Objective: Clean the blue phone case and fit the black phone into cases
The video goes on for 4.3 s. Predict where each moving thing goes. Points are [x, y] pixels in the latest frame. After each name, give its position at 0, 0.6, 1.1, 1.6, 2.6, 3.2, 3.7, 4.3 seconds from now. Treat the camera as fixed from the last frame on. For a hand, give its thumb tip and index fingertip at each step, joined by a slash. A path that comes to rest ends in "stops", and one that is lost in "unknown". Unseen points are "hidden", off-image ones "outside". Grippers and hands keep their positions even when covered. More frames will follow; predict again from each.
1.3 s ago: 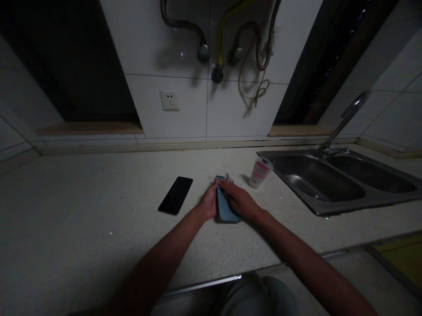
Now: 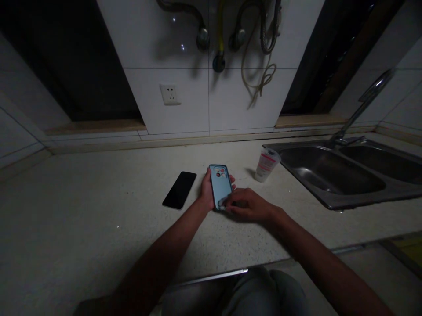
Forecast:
white cleaning wipe: [223, 203] [229, 195] [236, 185] [246, 182] [242, 161] [211, 174] [215, 184] [208, 190]
left hand: [210, 169]/[226, 171] [213, 169]/[229, 172] [225, 172]/[236, 178] unknown
right hand: [229, 210]/[227, 212] [232, 194]/[233, 197] [242, 175]/[241, 178] [250, 171]/[250, 172] [249, 154]/[245, 150] [214, 191]/[202, 182] [223, 185]/[215, 184] [211, 206]/[202, 190]

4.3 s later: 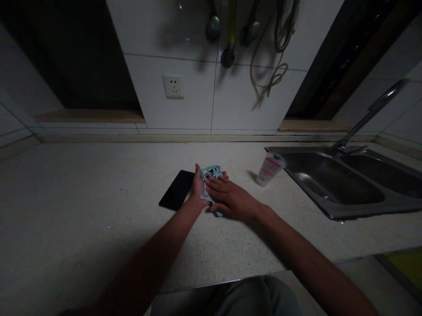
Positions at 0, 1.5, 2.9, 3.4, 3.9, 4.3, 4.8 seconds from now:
blue cartoon phone case: [215, 187] [220, 190] [215, 187] [224, 199] [227, 204] [227, 202] [220, 195]
white cleaning wipe: [208, 192] [224, 177] [221, 186] [228, 173] [218, 177] [223, 175] [211, 194]
left hand: [199, 165]/[220, 165] [203, 163]/[224, 165] [195, 164]/[214, 165] [213, 166]/[232, 172] [213, 168]/[233, 174] [214, 167]/[233, 175] [206, 166]/[226, 170]
right hand: [210, 210]/[202, 192] [221, 189]/[216, 186] [222, 190]/[221, 190] [230, 173]/[228, 175] [218, 184]/[214, 182] [226, 177]/[222, 175] [217, 199]/[212, 199]

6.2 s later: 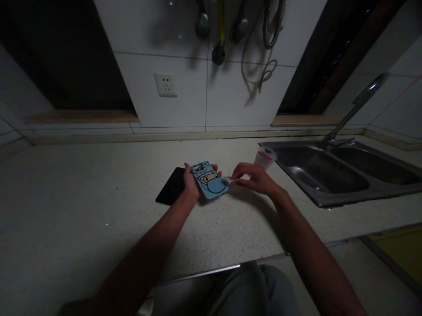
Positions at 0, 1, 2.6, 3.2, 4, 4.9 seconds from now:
blue cartoon phone case: [209, 180] [209, 180] [230, 181] [234, 181] [228, 174] [228, 174]
black smartphone: [173, 186] [173, 186] [173, 186] [178, 186] [195, 182] [206, 176]
white cleaning wipe: [228, 181] [231, 192] [239, 172] [241, 172] [228, 178] [223, 168]
right hand: [233, 181]/[233, 182] [227, 199]/[219, 194] [233, 175]/[233, 180] [236, 172]/[238, 176] [222, 177]/[221, 182] [234, 161]/[228, 169]

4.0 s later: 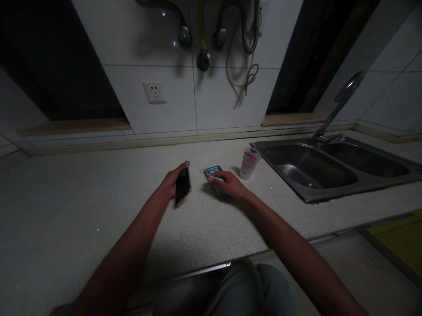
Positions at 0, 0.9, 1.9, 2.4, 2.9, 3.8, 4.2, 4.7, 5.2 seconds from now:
black smartphone: [183, 185] [194, 178] [198, 187] [198, 187] [198, 189] [193, 182] [198, 184] [187, 177] [189, 178]
white cleaning wipe: [215, 179] [209, 170] [195, 162] [191, 172] [188, 174] [196, 171] [196, 167] [188, 192] [195, 170]
left hand: [191, 163]/[188, 170] [174, 165]/[202, 165] [184, 169]/[206, 171] [185, 169]/[203, 169] [189, 169]/[205, 168] [178, 167]/[198, 167] [185, 165]/[205, 167] [170, 169]/[193, 165] [172, 167]/[193, 164]
right hand: [208, 179]/[209, 184] [218, 163]/[214, 171] [196, 171]/[191, 154] [197, 180]/[192, 174] [190, 191]/[185, 178] [198, 184]/[194, 174] [196, 183]/[195, 166] [193, 200]/[187, 195] [197, 184]/[193, 170]

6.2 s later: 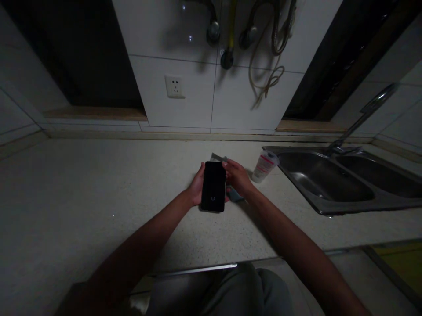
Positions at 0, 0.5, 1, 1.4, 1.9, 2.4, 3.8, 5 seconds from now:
black smartphone: [214, 186] [218, 188] [220, 177] [216, 173] [218, 174] [205, 177] [204, 177] [210, 185]
white cleaning wipe: [218, 159] [224, 164] hidden hidden hidden [215, 197] [214, 200] [209, 173]
left hand: [204, 163]/[226, 174] [208, 165]/[229, 178] [205, 165]/[228, 178] [201, 163]/[223, 170] [204, 163]/[218, 162] [192, 161]/[207, 162] [192, 157]/[201, 153] [202, 164]/[210, 160]

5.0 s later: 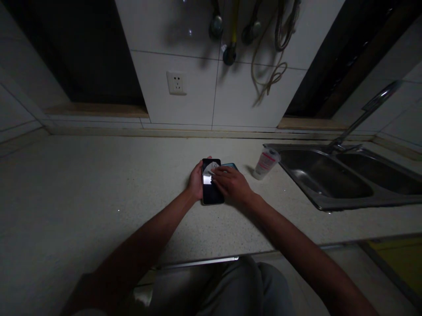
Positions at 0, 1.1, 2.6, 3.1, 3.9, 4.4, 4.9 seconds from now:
white cleaning wipe: [211, 169] [206, 194] [212, 178] [210, 180] [207, 194] [210, 188] [213, 177]
right hand: [214, 183]/[209, 181] [214, 192]/[208, 195] [214, 182]/[213, 182] [212, 184]/[212, 184] [209, 196]/[209, 195] [215, 188]/[213, 188] [216, 181]/[215, 181]

